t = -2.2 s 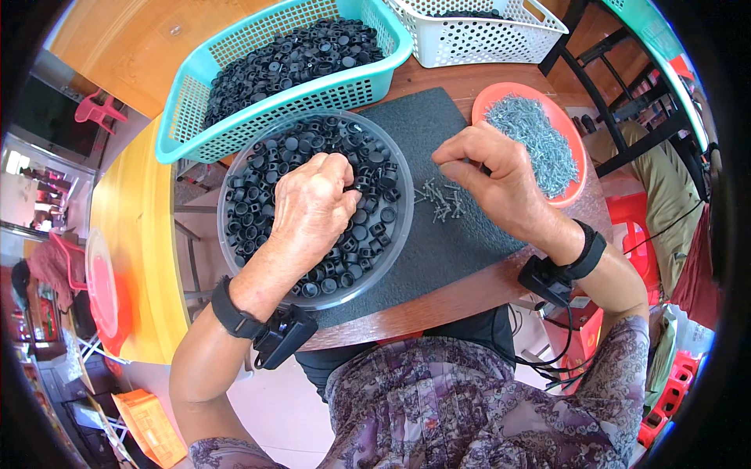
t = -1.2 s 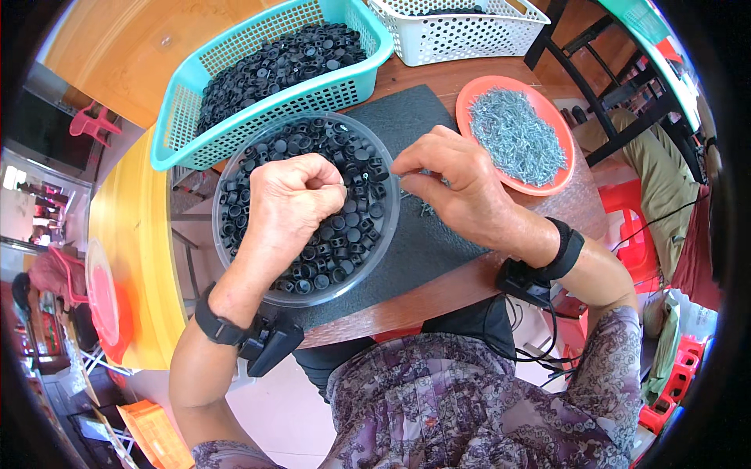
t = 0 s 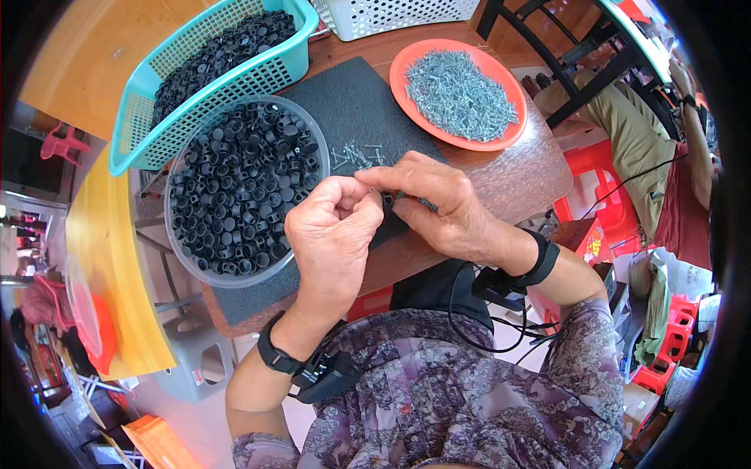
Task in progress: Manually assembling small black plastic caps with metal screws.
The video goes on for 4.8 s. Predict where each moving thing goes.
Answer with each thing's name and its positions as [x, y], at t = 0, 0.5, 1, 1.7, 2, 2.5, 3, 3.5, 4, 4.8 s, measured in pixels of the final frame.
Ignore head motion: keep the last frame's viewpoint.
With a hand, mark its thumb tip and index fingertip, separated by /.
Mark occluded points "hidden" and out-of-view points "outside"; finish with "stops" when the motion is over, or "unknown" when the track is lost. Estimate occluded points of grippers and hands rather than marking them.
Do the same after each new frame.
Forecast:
black plastic cap: [387, 202] hidden hidden hidden hidden [385, 197] [385, 197] [385, 197] [385, 197] [395, 226]
small black plastic plunger: hidden hidden [390, 226] [401, 213] [383, 219] [383, 223] [375, 235] stops
small metal screw: hidden hidden hidden [394, 191] [392, 198] [391, 212] [389, 227] [384, 237] stops
left hand: [378, 195]/[376, 194] [371, 202]/[368, 197] [374, 214]/[378, 211] [392, 217]/[387, 207] [377, 216]/[382, 205] [369, 217]/[381, 209] [349, 231]/[374, 220] [356, 228]/[372, 220] [373, 238]/[377, 230] [378, 245]/[367, 222]
right hand: [405, 203]/[372, 181] [398, 203]/[385, 186] [399, 220]/[384, 199] [405, 204]/[395, 194] [405, 203]/[391, 192] [397, 212]/[396, 203] [401, 228]/[400, 209] [397, 242]/[399, 227] [399, 243]/[391, 227] [402, 243]/[398, 220]

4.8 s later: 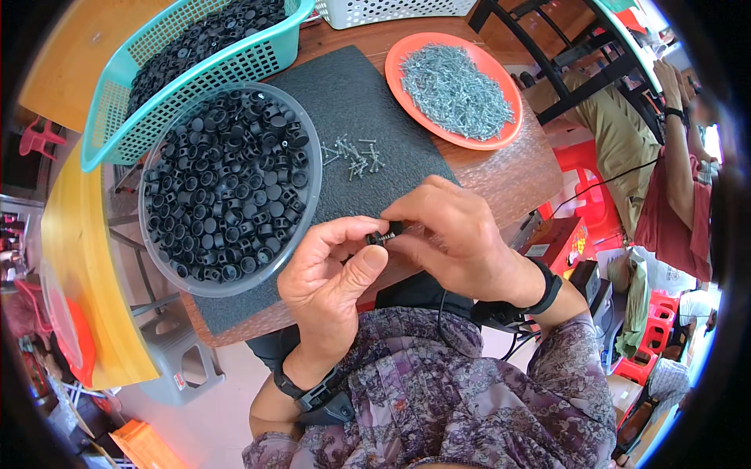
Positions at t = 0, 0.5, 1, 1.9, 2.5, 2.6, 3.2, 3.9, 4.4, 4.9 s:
black plastic cap: [395, 227] [393, 230] [394, 228] [389, 231] [381, 236] [381, 236] [378, 236] [380, 244] [382, 244] [389, 256]
small black plastic plunger: [374, 239] [370, 239] [370, 235] [376, 240] [371, 244] [370, 244] [370, 246] [374, 248] [376, 247] [383, 258]
left hand: [380, 249]/[366, 223] [371, 248]/[364, 228] [368, 248]/[354, 226] [390, 248]/[370, 229] [385, 253]/[363, 234] [385, 255]/[362, 235] [385, 254]/[361, 227] [389, 258]/[370, 231] [393, 261]/[369, 237] [405, 270]/[371, 251]
right hand: [400, 244]/[399, 222] [399, 244]/[396, 214] [408, 231]/[390, 210] [401, 235]/[385, 217] [393, 243]/[378, 221] [393, 243]/[377, 221] [393, 236]/[386, 227] [390, 243]/[387, 233] [390, 246]/[392, 236] [395, 256]/[396, 244]

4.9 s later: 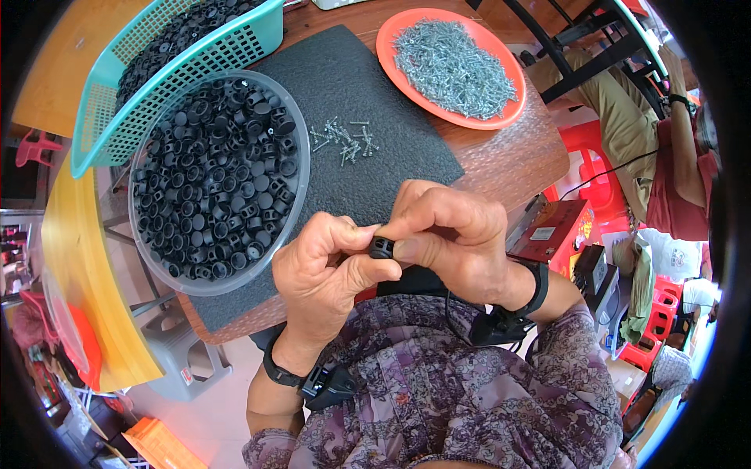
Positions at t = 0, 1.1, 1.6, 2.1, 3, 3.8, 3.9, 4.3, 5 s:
small black plastic plunger: hidden hidden hidden hidden hidden hidden hidden [370, 198] [365, 215]
left hand: [400, 262]/[363, 242] [242, 228]/[221, 206] [235, 161]/[229, 137] [248, 156]/[241, 143] [336, 221]/[334, 216] [365, 215]/[360, 202] [364, 213]/[359, 199] [356, 209]/[359, 190] [365, 219]/[359, 196]
right hand: [390, 247]/[390, 234] outside outside [346, 68]/[345, 57] [349, 207]/[348, 193] [376, 193]/[369, 183] [377, 191]/[372, 182] [381, 195]/[377, 188] [383, 207]/[383, 200]

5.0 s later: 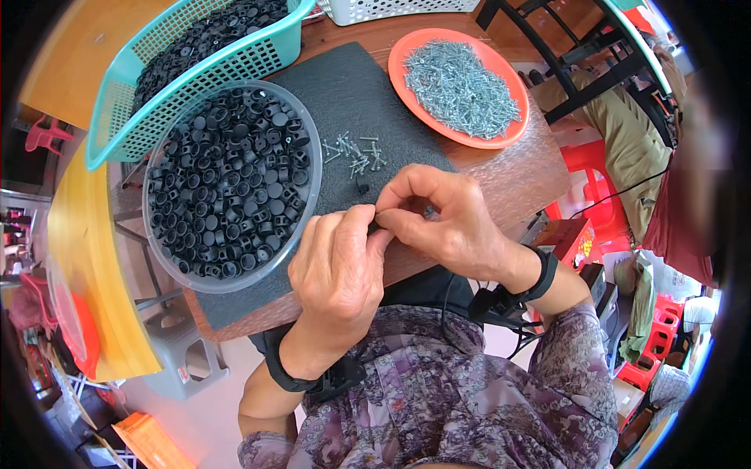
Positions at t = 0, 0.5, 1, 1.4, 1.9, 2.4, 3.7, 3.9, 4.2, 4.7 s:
small black plastic plunger: [373, 225] [362, 229] [368, 234] [367, 233] [369, 234] [372, 235] [378, 236] [379, 238] [376, 240] [386, 236]
left hand: [372, 229]/[368, 207] [368, 238]/[353, 212] [373, 240]/[359, 222] [373, 240]/[359, 222] [374, 241]/[359, 222] [373, 243]/[364, 220] [373, 249]/[376, 219] [382, 251]/[374, 219] [381, 252]/[370, 224] [390, 251]/[383, 223]
right hand: [391, 218]/[391, 212] [392, 231]/[383, 215] [400, 209]/[399, 195] [397, 138]/[394, 134] [401, 141]/[402, 135] [411, 230]/[406, 217] [414, 239]/[415, 228] [418, 234]/[421, 228] [412, 240]/[413, 230] [418, 233]/[413, 223]

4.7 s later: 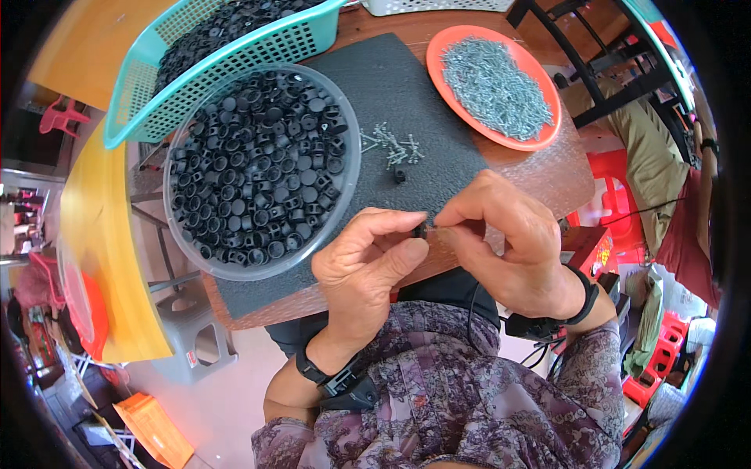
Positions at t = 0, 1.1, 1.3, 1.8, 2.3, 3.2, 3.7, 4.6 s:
left hand: [422, 246]/[417, 217] [409, 236]/[404, 209] [407, 237]/[400, 210] [412, 246]/[403, 221] [411, 248]/[406, 223] [415, 245]/[409, 219] [422, 251]/[412, 229] [415, 246]/[404, 225]
right hand: [453, 229]/[450, 219] [434, 234]/[443, 223] [435, 236]/[446, 229] [438, 239]/[441, 232] [455, 233]/[455, 226] [448, 240]/[445, 232] [441, 243]/[443, 236] [426, 237]/[437, 231]

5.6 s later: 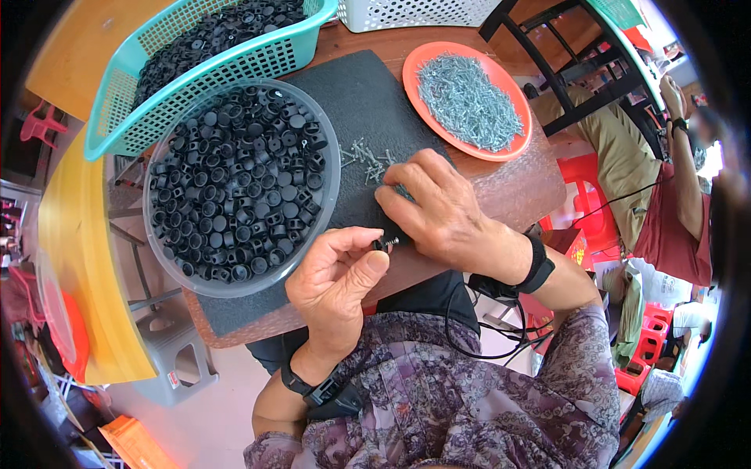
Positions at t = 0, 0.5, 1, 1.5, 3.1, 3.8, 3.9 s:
black plastic cap: [399, 203] [408, 209] [404, 227] [395, 233] [389, 239] stops
left hand: [383, 253]/[367, 232] [382, 248]/[367, 230] [387, 257]/[369, 233] [388, 254]/[371, 233] [397, 262]/[377, 223] stops
right hand: [402, 223]/[395, 196] [416, 222]/[413, 209] [418, 225]/[396, 210] [409, 231]/[390, 214] [403, 230]/[391, 223] [402, 238]/[395, 236] [403, 237]/[395, 236]

